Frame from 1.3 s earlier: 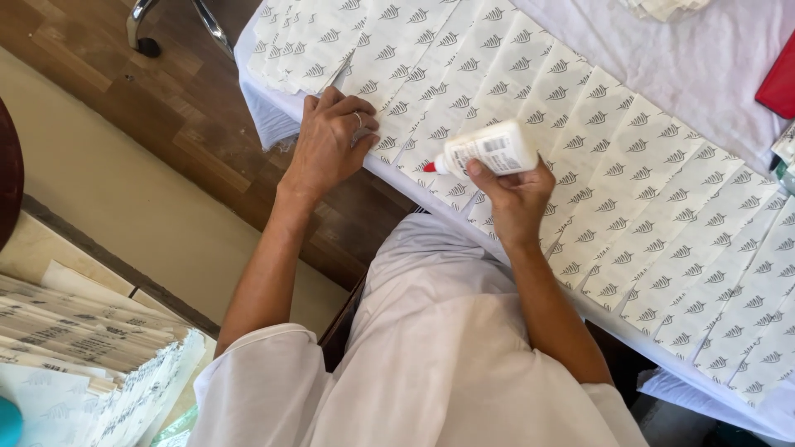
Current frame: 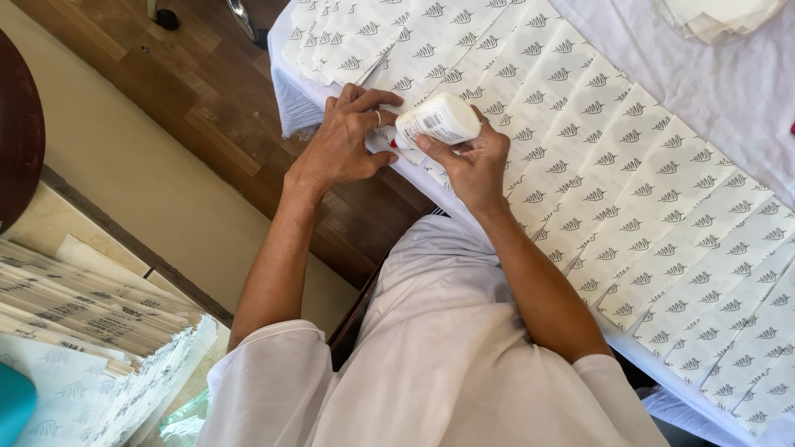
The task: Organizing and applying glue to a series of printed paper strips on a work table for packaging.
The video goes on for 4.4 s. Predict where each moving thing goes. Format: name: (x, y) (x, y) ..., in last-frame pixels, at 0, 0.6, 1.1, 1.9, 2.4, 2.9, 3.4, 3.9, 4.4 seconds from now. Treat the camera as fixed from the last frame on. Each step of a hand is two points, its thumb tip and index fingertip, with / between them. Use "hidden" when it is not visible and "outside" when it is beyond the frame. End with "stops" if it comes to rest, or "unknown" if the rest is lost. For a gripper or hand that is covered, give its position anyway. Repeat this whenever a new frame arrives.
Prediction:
white glue bottle with red tip: (437, 123) (449, 132) (438, 125) (465, 115) (408, 97) (436, 107) (405, 95) (397, 90) (610, 91)
left hand: (393, 161)/(401, 129) (392, 147)/(403, 130) (380, 140)/(398, 129) (371, 119)/(374, 109) (340, 132)/(374, 108) (355, 125)/(376, 106) (349, 119)/(373, 105) (347, 110)/(368, 109) (363, 106)/(384, 102)
right hand: (418, 138)/(437, 123) (428, 147)/(442, 127) (420, 141)/(437, 124) (451, 131)/(466, 103) (389, 117)/(404, 90) (418, 125)/(433, 110) (386, 113)/(402, 93) (379, 109)/(396, 77) (636, 77)/(621, 72)

